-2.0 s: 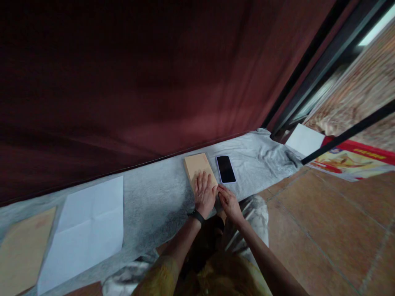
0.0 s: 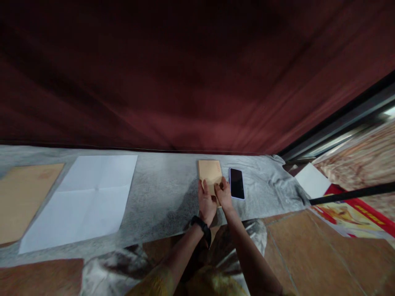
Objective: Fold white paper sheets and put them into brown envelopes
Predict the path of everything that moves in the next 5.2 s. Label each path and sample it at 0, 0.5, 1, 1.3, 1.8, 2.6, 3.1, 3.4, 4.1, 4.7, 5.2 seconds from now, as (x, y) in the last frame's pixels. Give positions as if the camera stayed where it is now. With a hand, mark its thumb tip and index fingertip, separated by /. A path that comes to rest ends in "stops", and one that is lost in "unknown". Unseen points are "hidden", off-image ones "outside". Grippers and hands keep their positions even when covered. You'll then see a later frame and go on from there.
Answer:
white paper sheet: (86, 198) (86, 198) (93, 195) (100, 196) (159, 198) (156, 193) stops
left hand: (210, 199)/(205, 181) (158, 200)/(147, 185) (69, 219)/(49, 209) (66, 219)/(57, 205) (132, 216)/(133, 203) (162, 205)/(165, 189) (156, 206)/(152, 191) (143, 210)/(135, 194) (125, 220)/(123, 214) (126, 225)/(128, 217) (126, 223)/(129, 216)
right hand: (217, 185)/(219, 179) (200, 201)/(201, 189) (123, 211)/(121, 214) (132, 214)/(131, 219) (184, 215)/(181, 210) (171, 203)/(170, 191) (168, 202)/(172, 190) (174, 204)/(178, 191) stops

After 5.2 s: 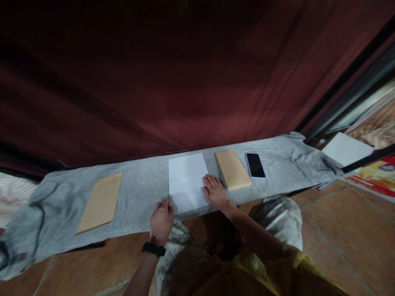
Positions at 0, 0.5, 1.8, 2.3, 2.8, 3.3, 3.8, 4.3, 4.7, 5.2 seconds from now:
brown envelope with red stamp mark: (101, 202) (101, 202) (101, 202) (102, 202) (105, 196) (136, 191) stops
left hand: (171, 205)/(172, 201) (191, 187)/(191, 176) (170, 198)/(161, 189) (115, 220)/(113, 214) (111, 216)/(115, 211) (141, 219)/(148, 211) (143, 214)/(149, 207) (195, 192)/(190, 181) (196, 192)/(191, 181) (188, 197)/(182, 185)
right hand: (205, 189)/(204, 179) (190, 185)/(191, 176) (199, 187)/(199, 177) (199, 187)/(199, 177) (199, 187)/(199, 177) (200, 188)/(199, 178) (200, 188)/(199, 178) (200, 188)/(199, 178) (200, 187)/(199, 177) (203, 189)/(201, 179)

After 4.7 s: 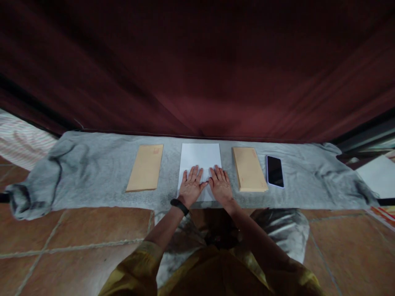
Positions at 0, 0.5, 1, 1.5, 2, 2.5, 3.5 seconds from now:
left hand: (206, 184)/(203, 171) (197, 187)/(193, 174) (205, 199)/(206, 184) (191, 204)/(195, 191) (188, 200)/(190, 187) (197, 205)/(198, 190) (195, 202)/(206, 191)
right hand: (211, 180)/(211, 169) (213, 182)/(213, 172) (211, 190)/(209, 179) (218, 196)/(216, 184) (219, 201)/(217, 189) (219, 201)/(217, 189) (218, 206)/(216, 188)

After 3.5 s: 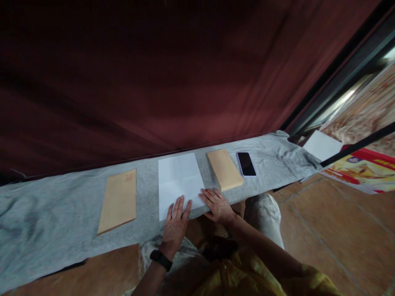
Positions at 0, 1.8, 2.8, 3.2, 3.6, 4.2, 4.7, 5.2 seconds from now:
left hand: (182, 217)/(190, 202) (192, 217)/(191, 202) (187, 189)/(187, 177) (175, 194)/(165, 183) (171, 201)/(163, 189) (187, 218)/(185, 202) (181, 225)/(173, 210) (190, 221)/(187, 205)

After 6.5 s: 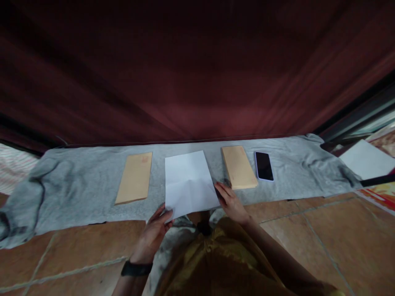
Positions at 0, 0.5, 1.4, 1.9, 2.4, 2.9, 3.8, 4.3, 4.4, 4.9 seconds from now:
white paper sheet: (189, 183) (192, 189) (189, 178) stops
left hand: (173, 213)/(169, 205) (168, 215)/(172, 208) (173, 193)/(172, 191) (173, 189)/(171, 194) (173, 190)/(170, 195) (173, 189)/(170, 193) (172, 189)/(170, 193) (172, 189)/(170, 193) (172, 189)/(169, 193) (195, 196)/(193, 182)
right hand: (223, 199)/(215, 185) (216, 196)/(207, 188) (213, 184)/(210, 186) (213, 187)/(212, 179) (212, 183)/(213, 177) (212, 183)/(213, 176) (201, 189)/(197, 180) (190, 197)/(188, 186) (190, 197)/(189, 186) (194, 197)/(189, 186)

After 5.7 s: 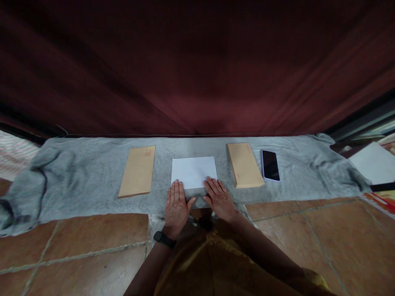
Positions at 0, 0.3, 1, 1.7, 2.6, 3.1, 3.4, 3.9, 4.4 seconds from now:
left hand: (193, 198)/(182, 183) (190, 199)/(177, 185) (214, 202)/(210, 185) (197, 196)/(193, 182) (189, 198)/(174, 185) (177, 184)/(170, 177) (179, 184)/(170, 177) (180, 184)/(171, 176) (204, 198)/(201, 183)
right hand: (205, 197)/(204, 183) (211, 198)/(212, 183) (216, 198)/(216, 184) (199, 191)/(197, 181) (210, 198)/(216, 181) (212, 197)/(216, 181) (196, 204)/(196, 187) (207, 201)/(207, 186) (208, 202)/(208, 187)

